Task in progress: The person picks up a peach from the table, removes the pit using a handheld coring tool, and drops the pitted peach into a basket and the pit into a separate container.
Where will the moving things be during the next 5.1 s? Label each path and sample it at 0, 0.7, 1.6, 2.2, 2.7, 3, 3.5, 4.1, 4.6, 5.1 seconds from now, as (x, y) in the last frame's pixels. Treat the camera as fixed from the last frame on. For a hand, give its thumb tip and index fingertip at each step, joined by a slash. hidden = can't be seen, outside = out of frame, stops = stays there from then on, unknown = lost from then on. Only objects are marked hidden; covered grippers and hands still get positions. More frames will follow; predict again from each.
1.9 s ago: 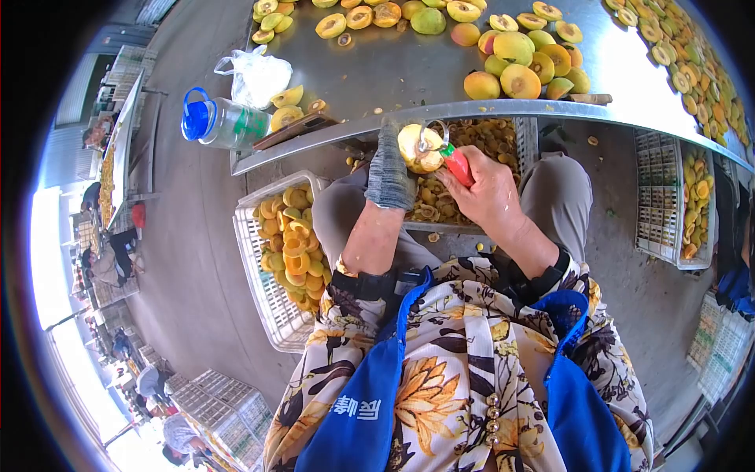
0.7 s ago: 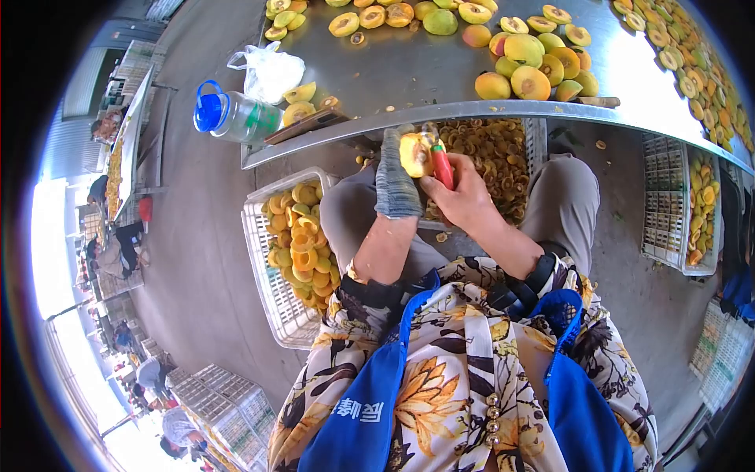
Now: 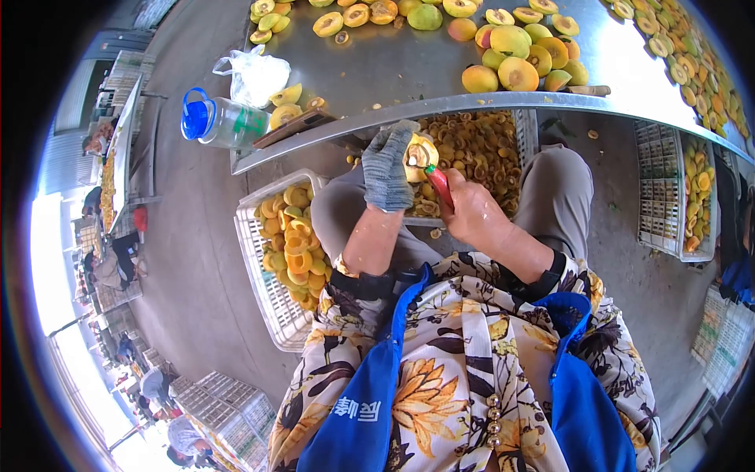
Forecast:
red-handled coring tool: (438, 183) (429, 197) (466, 184) (518, 164) (494, 128) (474, 134) (448, 178) (441, 197) (475, 164) (528, 160)
yellow peach half: (419, 157) (421, 170) (299, 223) hidden hidden hidden hidden hidden hidden hidden
yellow-orange peach half: (479, 79) (479, 79) (479, 79) (486, 67) (440, 131) (442, 152) (426, 152) (429, 171) (352, 177) hidden
left hand: (399, 134)/(402, 127) (409, 134)/(423, 139) (291, 210)/(284, 204) (503, 86)/(484, 64) (424, 88)/(445, 103) (416, 121)/(434, 126) (393, 128)/(410, 126) (416, 136)/(425, 135) (332, 161)/(337, 155) (512, 79)/(495, 52)
right hand: (447, 201)/(452, 189) (435, 227)/(431, 219) (470, 197)/(474, 184) (505, 179)/(516, 167) (470, 150)/(478, 132) (443, 157)/(454, 143) (450, 197)/(461, 184) (446, 224)/(443, 217) (469, 197)/(458, 194) (507, 176)/(511, 175)

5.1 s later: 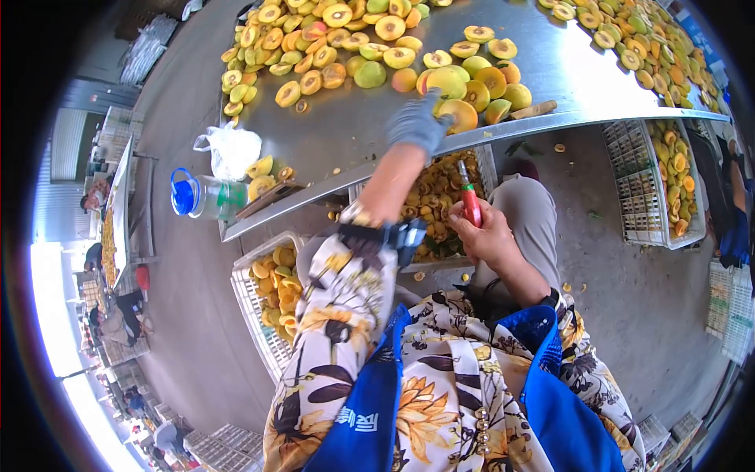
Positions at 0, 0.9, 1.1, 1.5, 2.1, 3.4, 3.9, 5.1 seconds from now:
red-handled coring tool: (470, 201) (413, 170) (405, 211) (409, 223) (403, 235) (392, 252) (393, 256) (420, 223)
yellow peach half: (457, 116) (385, 195) (375, 196) (390, 197) (383, 212) (387, 221) (391, 221) (283, 285)
left hand: (446, 124)/(429, 101) (356, 172)/(382, 171) (338, 183)/(360, 177) (364, 194)/(366, 179) (362, 192)/(369, 186) (374, 203)/(377, 201) (365, 201)/(371, 201) (276, 274)/(268, 266)
right hand: (450, 220)/(456, 217) (400, 193)/(412, 170) (397, 229)/(413, 212) (407, 240)/(416, 229) (407, 255)/(405, 242) (392, 283)/(387, 278) (393, 287)/(388, 279) (418, 247)/(416, 237)

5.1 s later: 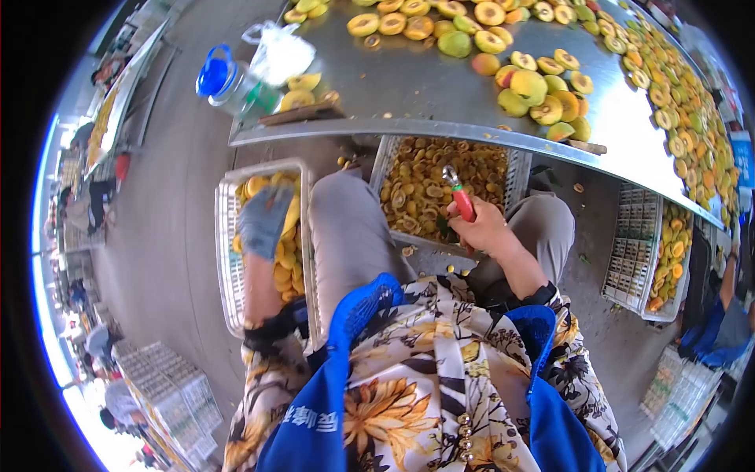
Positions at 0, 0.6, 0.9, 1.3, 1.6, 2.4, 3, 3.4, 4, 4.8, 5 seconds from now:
red-handled coring tool: (461, 199) (550, 207) (542, 169) (507, 163) (464, 182) (449, 201) (455, 201) (451, 206) (461, 195) (446, 209) (447, 194)
large yellow-green peach half: (528, 86) (538, 84) (479, 128) (469, 163) (425, 167) (424, 175) (431, 177) (439, 182) (440, 172) (432, 182) (431, 166)
left hand: (286, 196)/(280, 184) (530, 107)/(544, 83) (474, 86)/(494, 110) (442, 129)/(468, 137) (395, 141)/(423, 143) (407, 145)/(421, 145) (411, 146)/(422, 145) (425, 156)/(430, 150) (431, 141)/(430, 137) (447, 144)/(455, 150) (433, 132)/(445, 137)
right hand: (452, 221)/(451, 212) (529, 211)/(535, 199) (516, 176)/(526, 165) (477, 171)/(477, 168) (450, 188)/(463, 179) (431, 218)/(447, 201) (448, 216)/(461, 206) (452, 224)/(462, 214) (452, 209)/(464, 200) (447, 228)/(452, 215) (439, 217)/(439, 206)

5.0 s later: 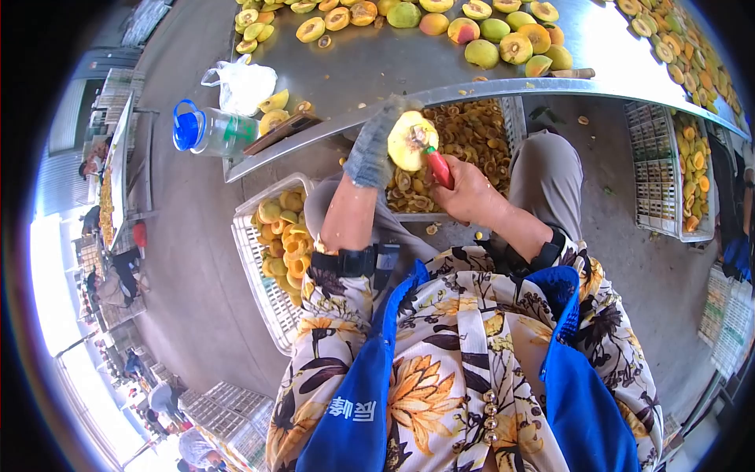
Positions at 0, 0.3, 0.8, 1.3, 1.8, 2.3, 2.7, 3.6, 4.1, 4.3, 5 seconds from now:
red-handled coring tool: (436, 164) (435, 171) (426, 181) (424, 185) (420, 184) (410, 192) (401, 200) (405, 204) (409, 203) (410, 212) (427, 150)
large yellow-green peach half: (412, 140) (421, 149) (416, 155) (417, 158) (413, 154) (407, 156) (409, 155) (406, 161) (404, 166) (406, 160) (406, 157)
left hand: (401, 107)/(416, 108) (404, 122)/(410, 120) (411, 128)/(411, 123) (408, 133)/(412, 127) (390, 126)/(397, 127) (384, 129)/(391, 132) (363, 136)/(374, 129) (376, 132)/(394, 132) (369, 132)/(392, 132) (364, 130)/(399, 134) (382, 141)/(380, 128)
right hand: (435, 188)/(433, 178) (432, 199)/(430, 189) (430, 200)/(430, 185) (428, 216)/(422, 207) (424, 212)/(420, 205) (412, 230)/(405, 221) (397, 240)/(391, 231) (400, 242)/(391, 232) (400, 233)/(400, 226) (409, 244)/(398, 241) (415, 168)/(424, 142)

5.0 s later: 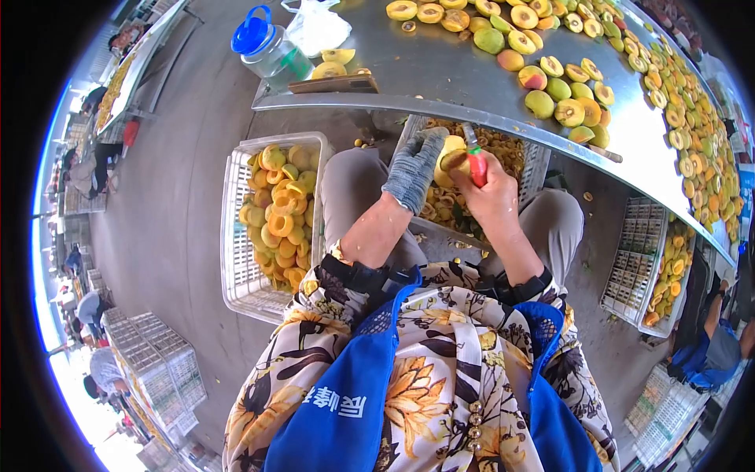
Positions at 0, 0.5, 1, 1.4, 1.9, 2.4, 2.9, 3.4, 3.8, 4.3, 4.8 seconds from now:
red-handled coring tool: (477, 163) (521, 168) (495, 178) (567, 180) (580, 191) (507, 172) (500, 181) (489, 190) (509, 190) (491, 189) (532, 199)
large yellow-green peach half: (449, 160) (450, 161) (290, 231) hidden hidden hidden hidden hidden hidden hidden hidden
green-skinned peach half: (539, 104) (539, 104) (539, 104) (539, 104) (542, 94) (492, 141) (495, 148) (493, 160) (474, 139) hidden hidden
left hand: (438, 137)/(437, 125) (425, 129)/(442, 128) (278, 212)/(277, 203) (517, 113)/(521, 94) (555, 102)/(553, 91) (481, 106)/(495, 117) (484, 121)/(492, 122) (497, 135)/(502, 138) (462, 102)/(477, 117) (335, 158)/(321, 144) (540, 97)/(543, 83)
right hand: (460, 173)/(477, 154) (478, 172)/(490, 155) (487, 196)/(496, 179) (570, 188)/(553, 185) (575, 195)/(570, 191) (501, 182)/(508, 172) (497, 198)/(505, 189) (483, 220)/(478, 208) (498, 218)/(490, 207) (485, 203)/(496, 201) (523, 209)/(530, 206)

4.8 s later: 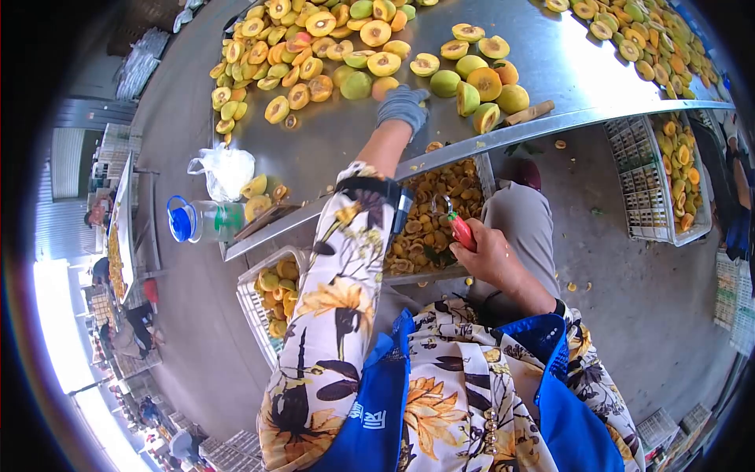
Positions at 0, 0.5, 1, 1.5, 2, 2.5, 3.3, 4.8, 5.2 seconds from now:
red-handled coring tool: (460, 229) (414, 217) (420, 231) (407, 240) (414, 237) (409, 257) (401, 268) (422, 243) (449, 218)
red-blushed peach half: (413, 101) (382, 195) (395, 208) (384, 224) (393, 216) (393, 239) (385, 247) hidden hidden
orange-skinned peach half: (385, 87) (385, 87) (385, 87) (385, 87) (385, 87) (385, 87) (385, 87) (385, 87) (369, 106)
left hand: (426, 110)/(423, 91) (367, 173)/(378, 166) (391, 197)/(389, 185) (373, 187)/(394, 197) (367, 197)/(384, 187) (395, 209)/(407, 210) (377, 221)/(391, 218) (386, 108)/(368, 91) (377, 107)/(367, 101)
right hand: (454, 246)/(463, 236) (410, 238)/(425, 227) (416, 254)/(427, 241) (413, 261)/(414, 244) (413, 258)/(419, 244) (415, 277)/(414, 259) (407, 298)/(402, 292) (429, 256)/(434, 247) (446, 234)/(451, 214)

